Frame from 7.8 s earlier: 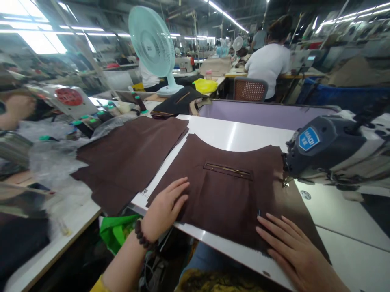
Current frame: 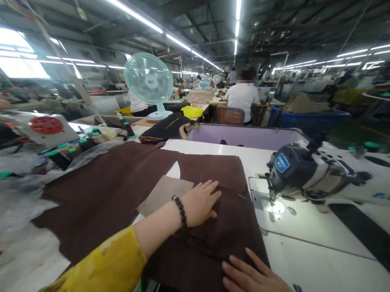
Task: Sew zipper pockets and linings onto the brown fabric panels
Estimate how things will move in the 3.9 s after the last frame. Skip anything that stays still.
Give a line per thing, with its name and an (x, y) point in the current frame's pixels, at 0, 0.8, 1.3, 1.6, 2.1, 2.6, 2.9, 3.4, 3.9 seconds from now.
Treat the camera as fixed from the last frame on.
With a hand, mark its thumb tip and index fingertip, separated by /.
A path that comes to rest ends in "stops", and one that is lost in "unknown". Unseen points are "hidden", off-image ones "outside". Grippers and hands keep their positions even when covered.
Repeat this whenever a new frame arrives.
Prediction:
brown zipper pocket with tan lining: (198, 223) (219, 249) (215, 244) (216, 245) (216, 244) (214, 242) (223, 234) (227, 238) (229, 239)
left hand: (215, 214)/(221, 193) (249, 203)/(247, 207) (249, 204)/(246, 208) (250, 203)/(247, 207) (249, 201)/(247, 207) (250, 202)/(246, 208) (253, 203)/(245, 207) (250, 203)/(243, 203) (251, 204)/(243, 203)
right hand: outside/(225, 283) (284, 250)/(275, 246) (254, 211)/(254, 216) (264, 213)/(263, 217) (270, 210)/(269, 213) (341, 261)/(341, 262) outside outside outside

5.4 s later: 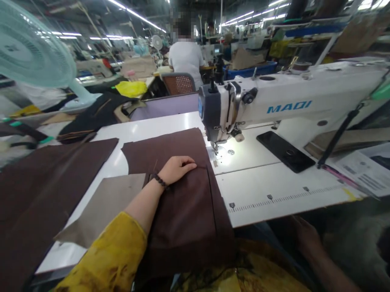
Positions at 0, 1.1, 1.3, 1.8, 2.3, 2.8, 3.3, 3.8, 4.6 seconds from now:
brown zipper pocket with tan lining: (165, 209) (170, 208) (171, 209) (166, 205) (167, 207) (163, 204) (170, 197) (173, 196) (175, 200)
left hand: (195, 164)/(194, 167) (197, 158)/(193, 167) (196, 163)/(193, 166) (190, 165)/(192, 164) (191, 164)/(193, 163) (189, 163)/(189, 166) (198, 156)/(196, 159) (202, 158)/(199, 160) (208, 155)/(200, 160)

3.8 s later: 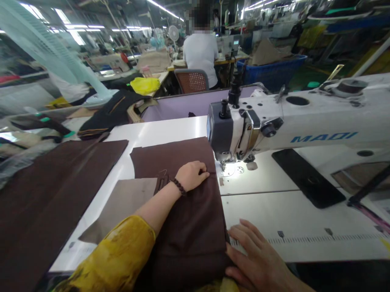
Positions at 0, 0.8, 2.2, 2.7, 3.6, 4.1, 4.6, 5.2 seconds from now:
brown zipper pocket with tan lining: (174, 217) (176, 222) (172, 227) (173, 228) (172, 226) (171, 220) (159, 226) (152, 235)
left hand: (208, 173)/(205, 175) (215, 171)/(205, 174) (206, 182)/(205, 184) (216, 187)/(205, 184) (218, 183)/(207, 181) (191, 174)/(193, 173) (176, 175)/(178, 170) (158, 179)/(162, 176)
right hand: (226, 265)/(225, 250) (225, 263)/(226, 253) (220, 204)/(215, 193) (216, 220)/(210, 204) (217, 218)/(211, 202) (225, 204)/(219, 195) (190, 177)/(194, 184) (176, 177)/(183, 182)

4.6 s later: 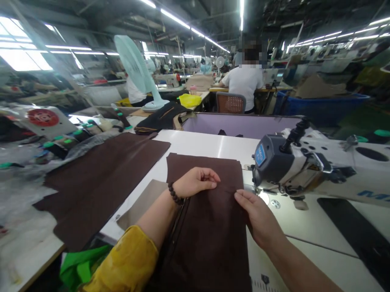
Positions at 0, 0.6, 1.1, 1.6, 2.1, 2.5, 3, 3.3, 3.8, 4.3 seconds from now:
brown zipper pocket with tan lining: (198, 229) (188, 234) (188, 211) (189, 224) (171, 235) (173, 233) (187, 257) (186, 257) (188, 255) (188, 254)
left hand: (219, 187)/(219, 183) (203, 185)/(204, 183) (199, 198)/(198, 189) (171, 190)/(169, 195) (154, 199)/(153, 206) (151, 200)/(152, 207) (168, 208)/(164, 217) (169, 207)/(165, 216) (172, 206)/(167, 215) (172, 206)/(168, 215)
right hand: (233, 193)/(233, 201) (218, 189)/(219, 195) unknown

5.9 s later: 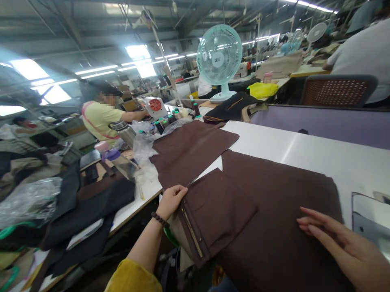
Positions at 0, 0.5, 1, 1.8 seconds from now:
brown zipper pocket with tan lining: (212, 215) (217, 217) (259, 254) (289, 261)
left hand: (188, 188)/(187, 195) (188, 189)/(188, 194) (235, 203)/(230, 211) (293, 202)/(283, 208)
right hand: (309, 228)/(302, 213) (310, 227)/(303, 213) (320, 221)/(300, 210) (309, 220)/(301, 211)

